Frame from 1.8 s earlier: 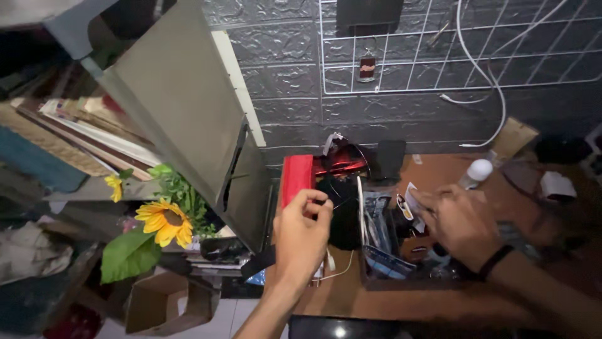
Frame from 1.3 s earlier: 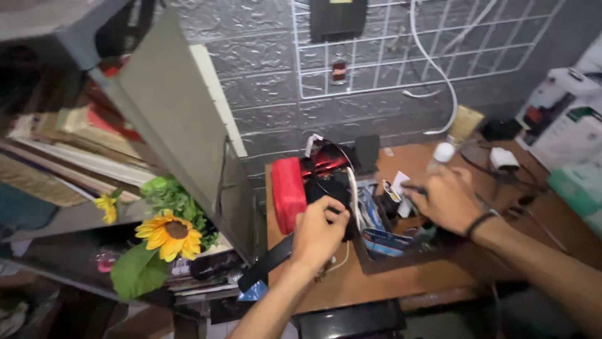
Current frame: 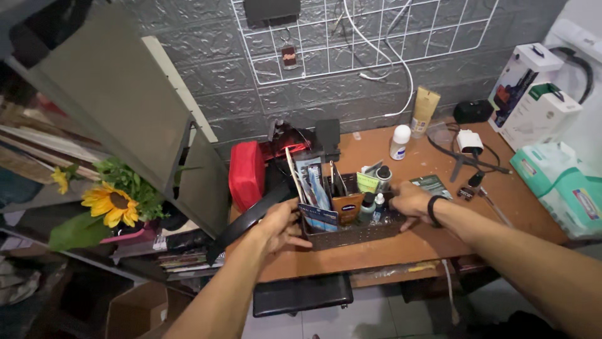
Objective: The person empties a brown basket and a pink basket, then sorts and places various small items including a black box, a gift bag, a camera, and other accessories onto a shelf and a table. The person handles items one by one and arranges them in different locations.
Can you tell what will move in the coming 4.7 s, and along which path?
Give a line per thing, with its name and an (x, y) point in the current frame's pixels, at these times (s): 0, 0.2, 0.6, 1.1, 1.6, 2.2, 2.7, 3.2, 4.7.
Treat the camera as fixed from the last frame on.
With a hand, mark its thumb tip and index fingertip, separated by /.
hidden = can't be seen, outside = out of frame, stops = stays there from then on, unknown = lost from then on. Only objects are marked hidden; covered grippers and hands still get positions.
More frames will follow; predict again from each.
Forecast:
brown woven basket of toiletries: (353, 217) (354, 219) (341, 204) (219, 216) outside outside outside outside outside
left hand: (297, 207)/(313, 203) (300, 202)/(315, 204) (273, 187)/(286, 180) (49, 219)/(121, 214) outside outside outside outside outside
right hand: (391, 205)/(386, 192) (393, 207)/(384, 198) (388, 180)/(378, 173) (283, 158)/(281, 166) (54, 97)/(70, 114) outside outside outside outside

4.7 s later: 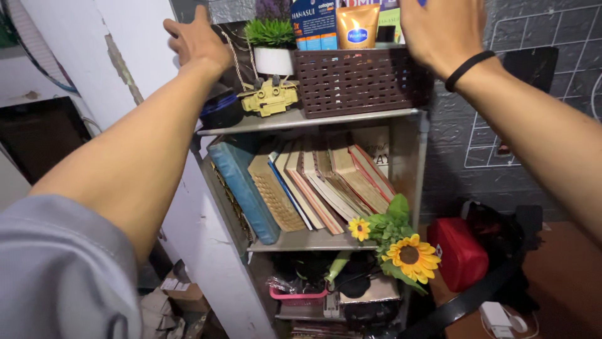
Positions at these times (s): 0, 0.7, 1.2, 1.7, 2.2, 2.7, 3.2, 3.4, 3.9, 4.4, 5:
dark marbled gift bag with rope handles: (230, 57) (228, 53) (223, 38) (212, 15) (196, 1) (138, 93) outside outside outside outside outside
left hand: (222, 56)/(203, 13) (222, 46)/(212, 17) (204, 33)/outside (193, 10)/outside outside (92, 87)/(43, 63) (206, 317)/(168, 298) outside outside outside outside
right hand: outside/(418, 0) (313, 5)/outside (303, 4)/outside (298, 4)/outside (295, 10)/outside (173, 87)/(162, 1) (288, 287)/(278, 234) outside/(370, 304) outside outside outside

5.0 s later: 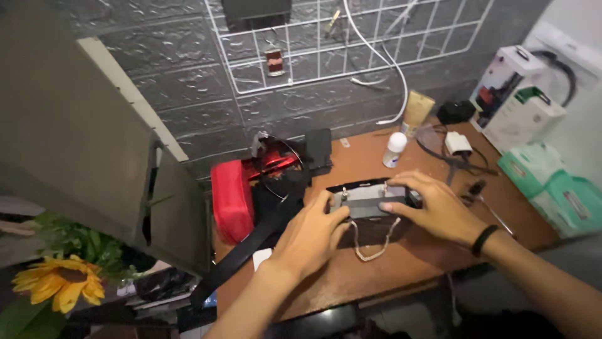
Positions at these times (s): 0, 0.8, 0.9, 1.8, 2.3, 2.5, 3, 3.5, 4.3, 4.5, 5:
dark marbled gift bag with rope handles: (369, 218) (380, 196) (381, 197) (421, 201) stops
black Bostanten box lid: (367, 207) (358, 199) (357, 201) (406, 148) (390, 160) (385, 155) (398, 147) (345, 170) (371, 144) (387, 123) (455, 121)
black box base: hidden hidden hidden (406, 152) (391, 164) (385, 160) (398, 152) (346, 174) (368, 165) (360, 172) (385, 158)
left hand: (347, 229)/(345, 215) (352, 223)/(350, 216) (352, 224)/(352, 213) (334, 168)/(335, 171) (369, 175)/(364, 168) (299, 141)/(362, 118) (301, 149)/(354, 121) (282, 145)/(348, 122) (303, 131)/(365, 115) (307, 137)/(380, 125) (313, 136)/(373, 132)
right hand: (389, 209)/(392, 185) (377, 212)/(356, 184) (381, 215)/(368, 197) (433, 123)/(427, 131) (413, 142)/(398, 143) (410, 129)/(389, 138) (324, 190)/(314, 138) (346, 199)/(318, 141) (389, 205)/(346, 114) (398, 183)/(365, 89) (495, 82)/(443, 92)

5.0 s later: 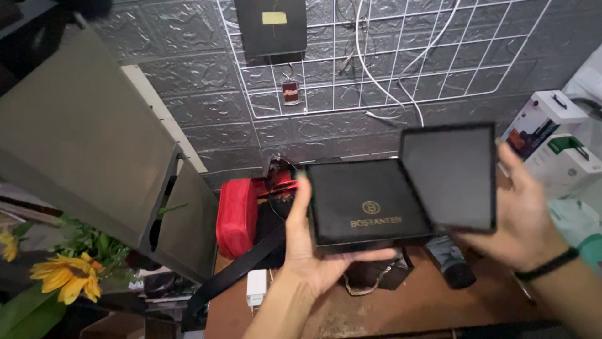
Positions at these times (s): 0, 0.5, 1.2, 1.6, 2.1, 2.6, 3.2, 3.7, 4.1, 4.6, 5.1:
black Bostanten box lid: (449, 177) (402, 254) hidden hidden hidden hidden (406, 258) (402, 259) (403, 261) (420, 246) (482, 162)
black box base: (369, 207) (392, 207) (383, 205) (383, 205) (384, 191) (371, 185) (398, 213) (390, 210) (388, 211) (401, 195) (360, 178)
black Bostanten wallet pouch: (367, 202) (392, 205) (378, 200) (381, 202) (384, 198) (400, 225) (398, 206) (390, 205) (390, 204) (400, 185) (358, 167)
left hand: (296, 178)/(362, 178) (336, 168)/(369, 167) (338, 159)/(369, 169) (329, 161)/(362, 172) (321, 162)/(355, 171) (321, 163)/(354, 168) (327, 173)/(367, 177) (357, 178)/(368, 178) (337, 174)/(359, 176) (336, 153)/(365, 155) (300, 132)/(339, 136)
right hand: (494, 142)/(438, 145) (441, 173)/(408, 179) (362, 213)/(378, 162) (382, 195)/(387, 178) (402, 227)/(400, 211) (410, 260)/(425, 228) (399, 198)/(393, 165) (394, 179)/(401, 141) (429, 165)/(421, 150) (473, 157)/(391, 168) (542, 125)/(455, 129)

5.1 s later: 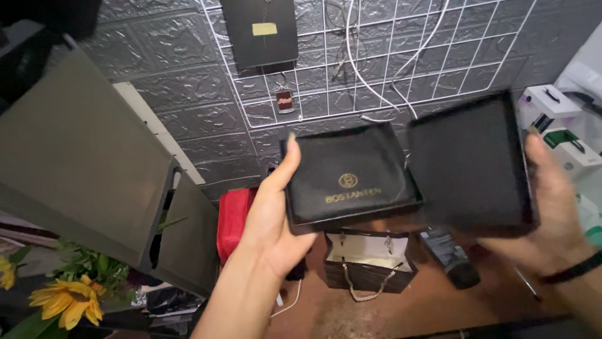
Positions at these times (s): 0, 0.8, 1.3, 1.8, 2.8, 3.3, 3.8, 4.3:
dark marbled gift bag with rope handles: (369, 262) (369, 262) (369, 262) (369, 262) (379, 243) (379, 265) (371, 262) (359, 256)
black Bostanten box lid: (470, 165) (389, 191) (390, 199) (472, 197) (448, 190) (392, 220) (368, 239) (361, 249)
black box base: (350, 184) (385, 210) (390, 208) (472, 204) (444, 196) (392, 224) (368, 239) (361, 249)
left hand: (288, 139)/(328, 141) (310, 162)/(372, 166) (355, 178)/(360, 168) (355, 256)/(349, 240) (354, 243)/(352, 238) (357, 260)/(337, 221) (360, 257)/(344, 225) (355, 270)/(336, 221)
right hand: (528, 126)/(443, 133) (401, 264)/(370, 140) (407, 176)/(404, 154) (495, 170)/(488, 181) (480, 189)/(465, 190) (409, 231)/(402, 197) (379, 254)/(374, 222) (370, 248)/(360, 230)

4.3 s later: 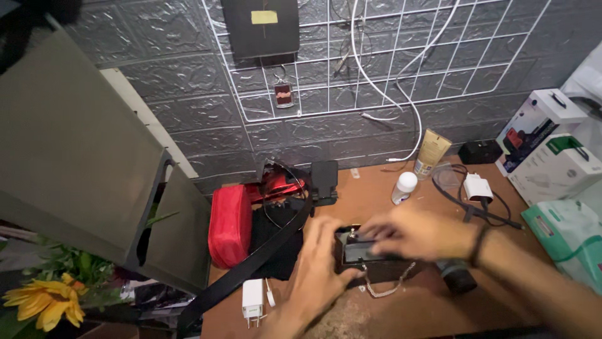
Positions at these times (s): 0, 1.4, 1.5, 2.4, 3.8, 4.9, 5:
dark marbled gift bag with rope handles: (376, 259) outside hidden hidden hidden outside outside
left hand: (362, 272)/(342, 222) outside/(32, 327) outside unknown
right hand: (377, 250)/(366, 232) (270, 242)/(271, 233) (200, 257)/(204, 250) unknown

